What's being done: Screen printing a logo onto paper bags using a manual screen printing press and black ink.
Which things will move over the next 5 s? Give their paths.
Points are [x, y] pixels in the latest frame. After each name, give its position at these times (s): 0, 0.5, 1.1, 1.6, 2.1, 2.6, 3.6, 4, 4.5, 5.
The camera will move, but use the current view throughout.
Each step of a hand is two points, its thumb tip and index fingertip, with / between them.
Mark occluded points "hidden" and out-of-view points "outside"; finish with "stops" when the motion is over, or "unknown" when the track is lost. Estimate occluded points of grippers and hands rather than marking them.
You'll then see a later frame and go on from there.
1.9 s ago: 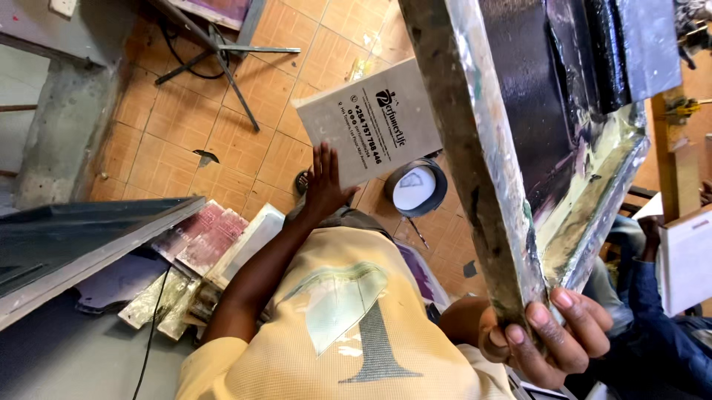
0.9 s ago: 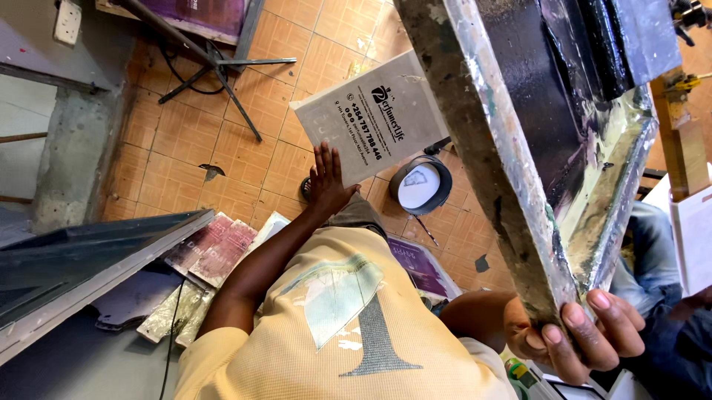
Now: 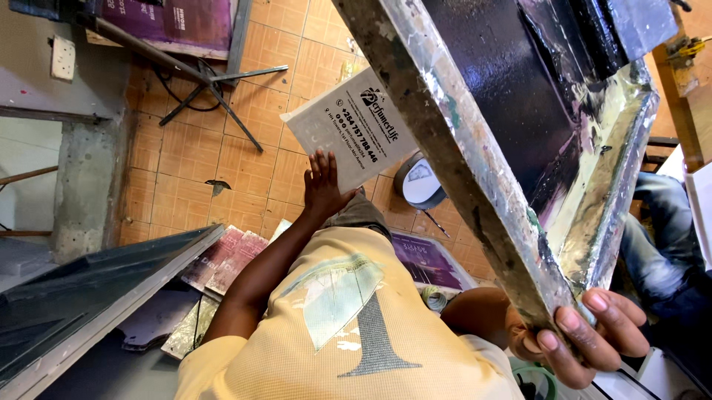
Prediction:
ink-stained screen printing frame: [512, 128] [519, 124] [517, 113] [523, 92] [517, 94] [428, 84] [392, 88] [394, 89] [396, 88] [393, 76]
ink-covered squeegee: [623, 31] [623, 31] [623, 31] [623, 31] [623, 31] [623, 31] [623, 31] [505, 43] [459, 53] [317, 80]
white paper bag: [354, 128] [318, 67] hidden hidden hidden hidden hidden hidden hidden hidden
white paper bag: [701, 211] [701, 211] [701, 211] [701, 211] [436, 211] hidden hidden hidden hidden hidden
left hand: [360, 191]/[330, 152] [316, 130]/[290, 95] [331, 216]/[320, 207] [381, 212]/[377, 201] [371, 200]/[383, 174] [355, 153]/[335, 131] [317, 185]/[331, 186] [333, 178]/[340, 185] [331, 180]/[343, 189] [370, 212]/[342, 184]
right hand: [542, 345]/[550, 334] [540, 344]/[547, 334] [561, 359]/[562, 344] [580, 375]/[588, 357] [556, 341]/[559, 335] [390, 269]/[393, 272] [337, 223]/[338, 219] [479, 29]/[497, 17] [463, 63]/[469, 61] [364, 63]/[364, 52]

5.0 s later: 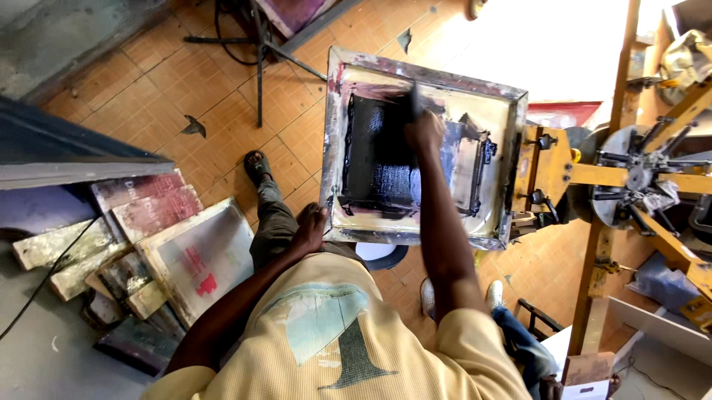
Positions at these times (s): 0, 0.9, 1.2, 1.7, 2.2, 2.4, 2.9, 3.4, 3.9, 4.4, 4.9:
ink-stained screen printing frame: [423, 150] [425, 149] [427, 149] [423, 148] [432, 146] [438, 147] [436, 154] [425, 156] [524, 187] [553, 211] [530, 210]
ink-covered squeegee: [409, 117] [382, 175] [387, 109] [391, 183] [413, 119] [418, 92] [415, 241] [511, 169] [631, 194] stops
white paper bag: hidden hidden hidden hidden hidden hidden hidden hidden [395, 159] [385, 153] [378, 152]
left hand: [333, 241]/[328, 202] [321, 204]/[324, 210] [322, 205]/[325, 223] [321, 200]/[322, 218] [326, 204]/[322, 220] [331, 220]/[328, 231] [329, 219]/[323, 235] [326, 226]/[320, 238] [371, 261]/[373, 284] [337, 197]/[340, 163] [337, 203]/[337, 160]
right hand: [413, 126]/[416, 118] [396, 183]/[392, 178] [397, 114]/[387, 106] [382, 199]/[374, 188] [428, 119]/[413, 106] [437, 96]/[419, 83] [387, 246]/[397, 221] [519, 181]/[526, 164] [383, 338]/[411, 318] [476, 382]/[494, 371] [445, 377]/[463, 368]

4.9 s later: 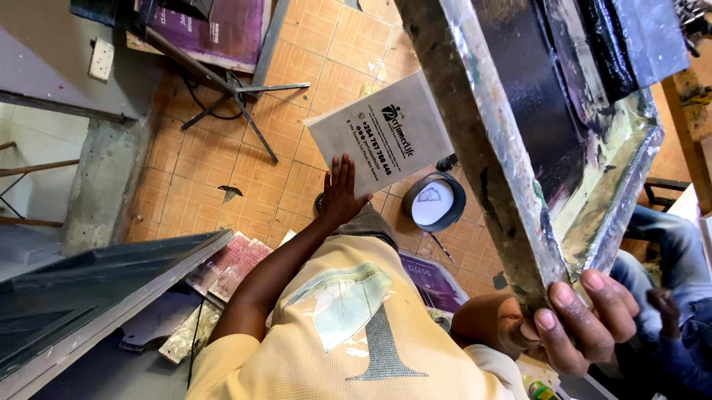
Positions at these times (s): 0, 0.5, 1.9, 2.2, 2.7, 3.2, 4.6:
ink-stained screen printing frame: [540, 128] [535, 128] [537, 118] [536, 119] [540, 128] [538, 123] [501, 115]
white paper bag: [380, 133] [374, 136] [369, 140] [368, 140] [329, 43] hidden hidden
white paper bag: outside outside outside outside outside outside [357, 133]
left hand: [374, 196]/[351, 160] [373, 196]/[351, 160] [372, 193]/[350, 157] [373, 193]/[350, 158] [329, 115]/[295, 91] [363, 213]/[355, 212] [385, 158]/[368, 121]
right hand: [530, 335]/[543, 320] [545, 338]/[542, 330] [526, 338]/[536, 332] [527, 340]/[537, 331] [551, 347]/[552, 338] [544, 354]/[553, 343] [459, 300]/[457, 301]

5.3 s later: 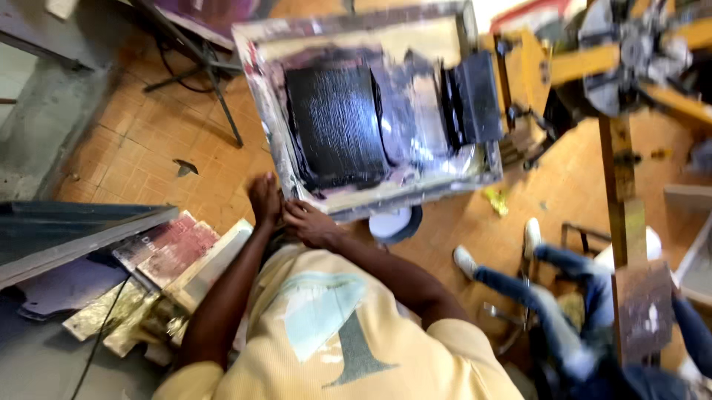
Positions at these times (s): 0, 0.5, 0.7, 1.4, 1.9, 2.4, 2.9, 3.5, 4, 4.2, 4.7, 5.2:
ink-stained screen printing frame: [373, 111] [371, 116] [373, 113] [386, 98] [380, 100] [382, 93] [377, 98] [371, 79] [371, 89] [369, 92] [373, 90] [450, 108]
ink-covered squeegee: [473, 100] [465, 100] [460, 96] [306, 59] [338, 163] [313, 70] [332, 163] [301, 18] [349, 165] [439, 90] [517, 54] [517, 54]
left hand: [269, 170]/[273, 174] [284, 179]/[293, 193] [285, 175]/[295, 191] [306, 191]/[301, 179] [303, 193]/[299, 183] [304, 194]/[301, 186] [299, 193]/[299, 195] [293, 188]/[299, 201] [289, 191]/[293, 212] [290, 195]/[294, 215] [290, 203]/[302, 225] [316, 164]/[319, 160]
right hand: [291, 230]/[288, 226] [465, 87]/[478, 85] [458, 96]/[474, 94] [318, 48]/[313, 58] [357, 169]/[343, 163] [332, 76]/[323, 73] [351, 170]/[339, 167] [338, 25]/[333, 21] [383, 176]/[374, 152] [455, 109]/[455, 101] [378, 153]/[384, 123] [415, 307]/[428, 284]

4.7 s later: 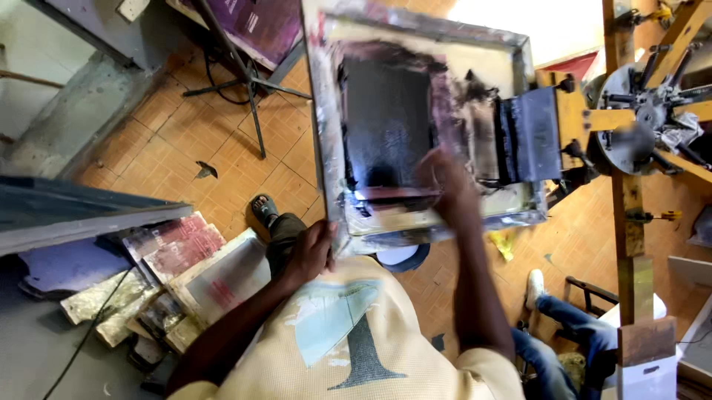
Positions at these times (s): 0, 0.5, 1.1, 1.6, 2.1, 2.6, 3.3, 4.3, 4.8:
ink-stained screen printing frame: [423, 128] [523, 156] [499, 134] [482, 147] [486, 155] [487, 160] [489, 175] [483, 173] [483, 171]
white paper bag: hidden [370, 140] [369, 145] [364, 143] [364, 146] [366, 146] [358, 148] [348, 153] [351, 152]
left hand: [333, 221]/[338, 243] [351, 187]/[353, 183] [341, 196]/[327, 162] [339, 198]/[328, 164] stops
right hand: [421, 185]/[428, 158] [475, 330]/[488, 310] [450, 317]/[464, 308] [422, 316]/[433, 304] [436, 328]/[445, 316] [435, 333]/[448, 326] [431, 352]/[445, 344] stops

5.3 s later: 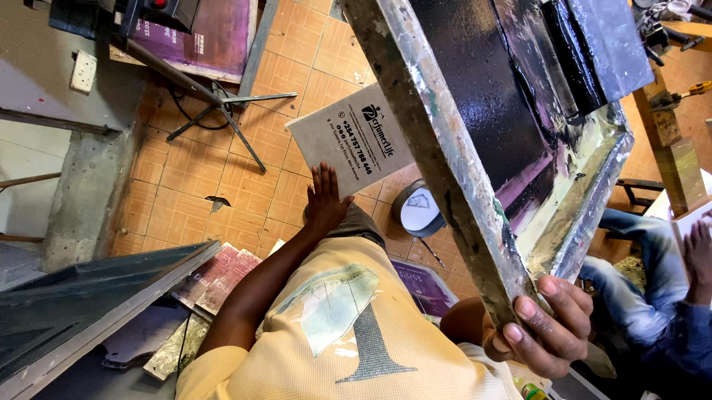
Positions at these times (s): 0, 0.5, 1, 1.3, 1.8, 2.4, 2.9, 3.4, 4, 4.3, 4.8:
ink-stained screen printing frame: [501, 128] [509, 125] [514, 156] [542, 179] [536, 185] [535, 168] [407, 103] [394, 119] [390, 117] [392, 104] [384, 96]
ink-covered squeegee: [601, 53] [601, 53] [601, 53] [601, 53] [601, 53] [601, 53] [601, 53] [601, 53] [480, 99] [463, 72] [279, 105]
white paper bag: [352, 140] [345, 125] [318, 39] hidden hidden hidden hidden hidden hidden hidden hidden
white paper bag: [695, 239] [695, 239] [695, 239] [695, 239] [695, 239] [403, 167] hidden hidden hidden hidden hidden
left hand: [355, 196]/[332, 167] [345, 181]/[325, 151] [329, 144]/[310, 127] [359, 208]/[352, 203] [405, 246]/[414, 216] [364, 167]/[345, 137] [327, 179]/[319, 172] [318, 207]/[321, 207] [332, 203]/[332, 208] [329, 196]/[335, 208] [324, 194]/[338, 216]
right hand: [507, 341]/[516, 331] [515, 340]/[518, 333] [536, 374]/[545, 356] outside/[574, 376] outside/[576, 383] [531, 383]/[539, 367] [335, 252]/[341, 250] [341, 254]/[339, 253] [475, 88]/[493, 76] [473, 72]/[482, 67] [357, 68]/[341, 64]

